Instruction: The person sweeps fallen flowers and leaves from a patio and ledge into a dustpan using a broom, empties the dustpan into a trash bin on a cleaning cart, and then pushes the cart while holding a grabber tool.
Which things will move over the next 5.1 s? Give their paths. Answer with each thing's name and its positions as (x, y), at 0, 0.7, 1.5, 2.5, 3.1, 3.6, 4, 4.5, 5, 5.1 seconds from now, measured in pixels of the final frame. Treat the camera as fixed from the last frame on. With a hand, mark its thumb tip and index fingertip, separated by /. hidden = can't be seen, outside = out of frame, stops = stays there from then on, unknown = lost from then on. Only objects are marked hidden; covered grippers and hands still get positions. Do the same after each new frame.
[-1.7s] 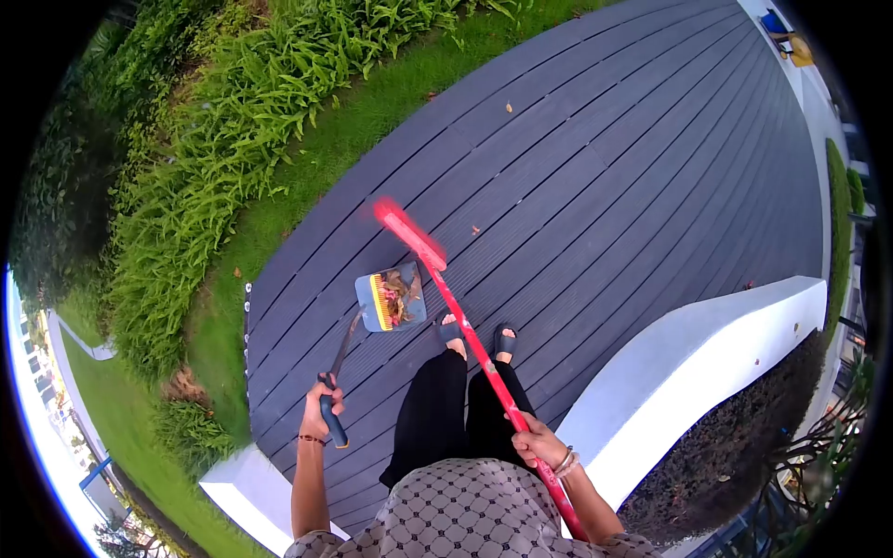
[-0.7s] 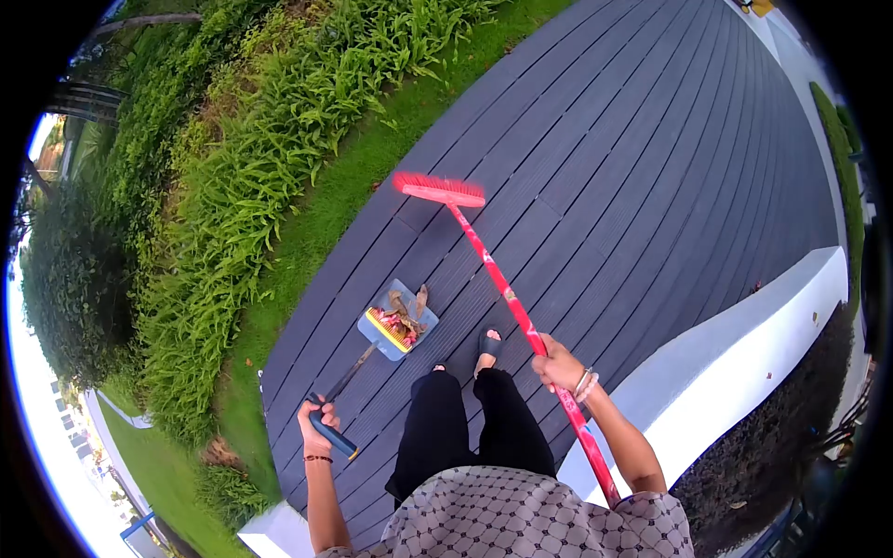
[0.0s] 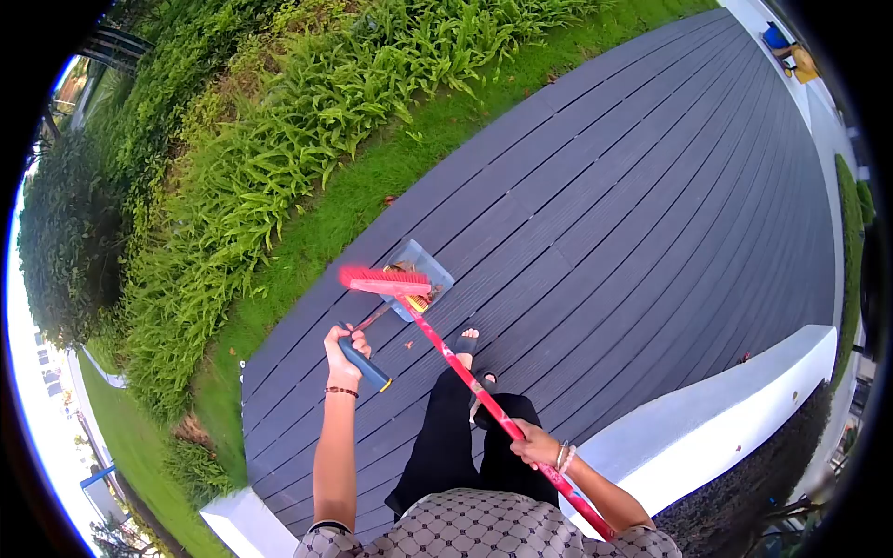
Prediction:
red broom: (465, 374) (495, 400) (462, 503) (740, 440) (785, 465) (791, 449) (821, 413) (834, 395) (826, 398) (825, 399)
blue long-handled dustpan: (416, 283) (390, 430) (391, 494) (764, 282) (817, 322) (823, 345) (838, 331) (843, 345) stops
left hand: (344, 332)/(347, 332) (366, 549)/(367, 542) (369, 538)/(371, 538) (664, 425)/(670, 410) (817, 276)/(817, 279) (835, 290)/(834, 294) (845, 290)/(845, 293) (854, 303)/(853, 306) stops
right hand: (514, 444)/(507, 422) (523, 448)/(521, 431) outside/(503, 542) (716, 474)/(717, 465) (778, 467)/(774, 468) (791, 445)/(785, 448) (825, 403)/(819, 410) (833, 391)/(830, 393) stops

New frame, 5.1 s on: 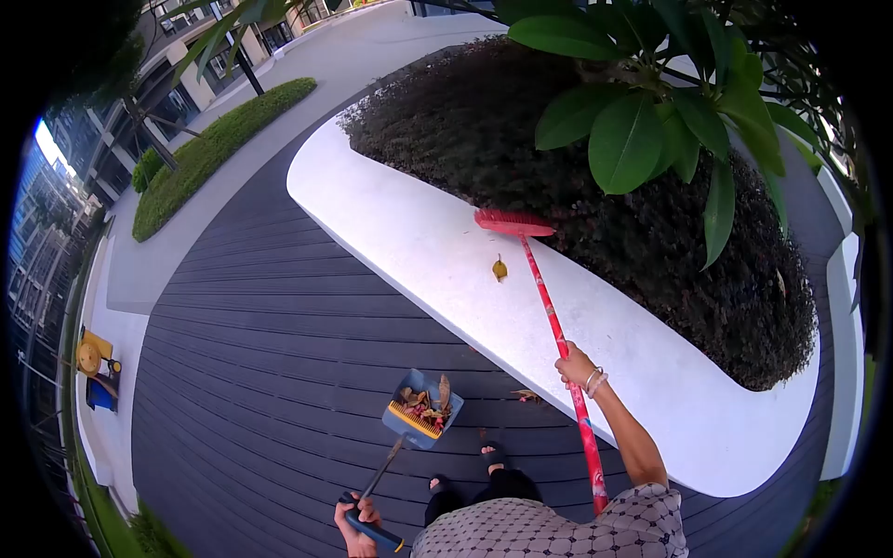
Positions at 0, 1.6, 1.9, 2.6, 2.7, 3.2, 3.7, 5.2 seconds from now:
red broom: (555, 328) (539, 530) (491, 454) (407, 456) (406, 458) (373, 413) (397, 464) (387, 462)
blue long-handled dustpan: (421, 410) (426, 378) (449, 360) (432, 352) (433, 355) (429, 379) (445, 406) (435, 409)
left hand: (348, 501)/(354, 496) (348, 376)/(351, 377) (396, 342)/(396, 343) (400, 321)/(400, 321) (399, 326)/(399, 326) (400, 333)/(400, 334) (416, 352)/(417, 353) (421, 358)/(421, 360)
right hand: (558, 363)/(559, 346) (527, 528)/(521, 531) (468, 459)/(472, 465) (368, 457)/(371, 463) (379, 453)/(382, 460) (305, 422)/(316, 425) (363, 455)/(362, 456) (345, 447)/(349, 449)

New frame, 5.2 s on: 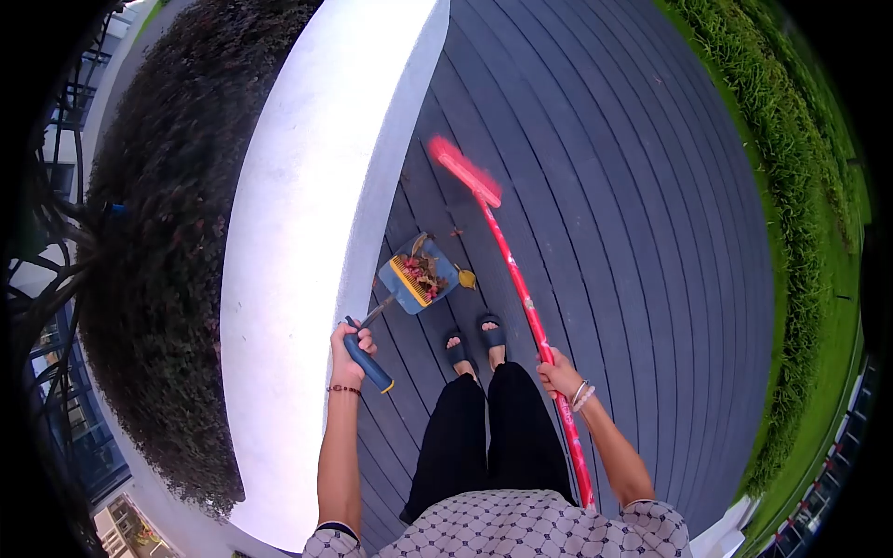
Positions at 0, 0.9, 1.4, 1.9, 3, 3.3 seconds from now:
red broom: (527, 304) (518, 299) (481, 326) (485, 349) (481, 445) (451, 514)
blue long-handled dustpan: (417, 275) (429, 257) (450, 249) (438, 278) (381, 438) (416, 541)
left hand: (354, 325)/(356, 324) (354, 275)/(356, 275) (367, 272)/(371, 270) (346, 358)/(351, 354) (419, 526)/(418, 520) outside
right hand: (537, 370)/(537, 362) (531, 383)/(528, 373) (492, 394)/(491, 385) (519, 444)/(514, 433) (552, 472)/(549, 461) (518, 502)/(512, 496)

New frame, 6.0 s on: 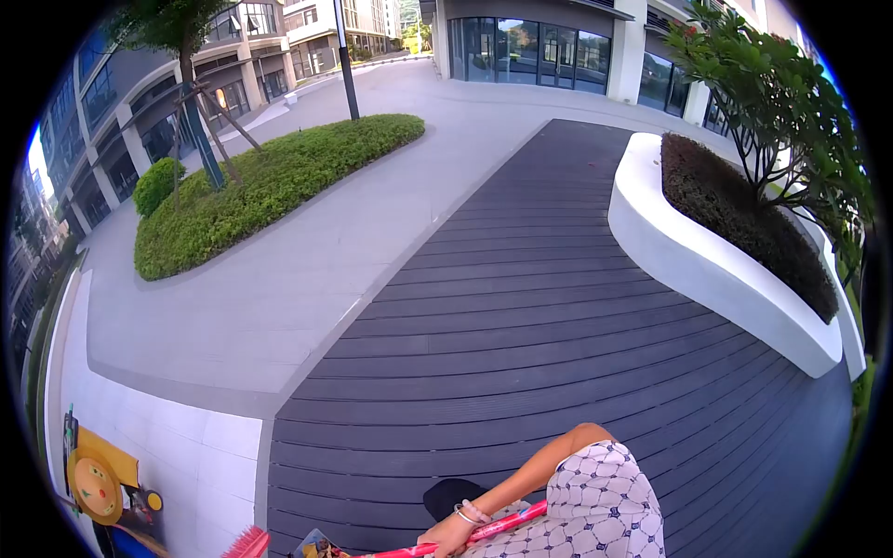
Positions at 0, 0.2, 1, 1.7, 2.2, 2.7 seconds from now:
red broom: hidden hidden (220, 440) (192, 438) (118, 435) (94, 452)

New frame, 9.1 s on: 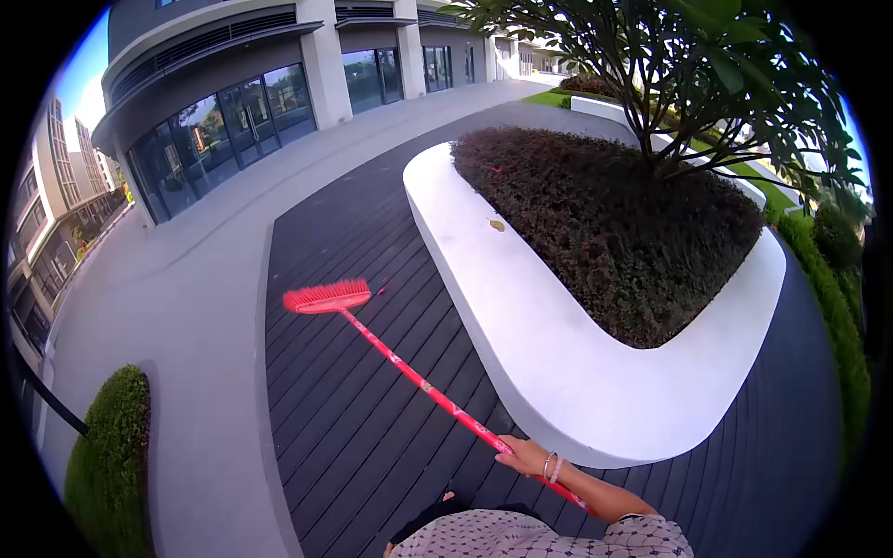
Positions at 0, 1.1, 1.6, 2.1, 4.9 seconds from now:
red broom: (430, 391) (496, 214) (478, 209) (466, 192) hidden
left hand: (388, 557)/(398, 557) (398, 330)/(399, 335) (362, 288)/(363, 294) (387, 234)/(388, 239) unknown
right hand: (498, 458)/(497, 441) (512, 237)/(514, 239) (481, 227)/(484, 233) (463, 207)/(464, 212) unknown

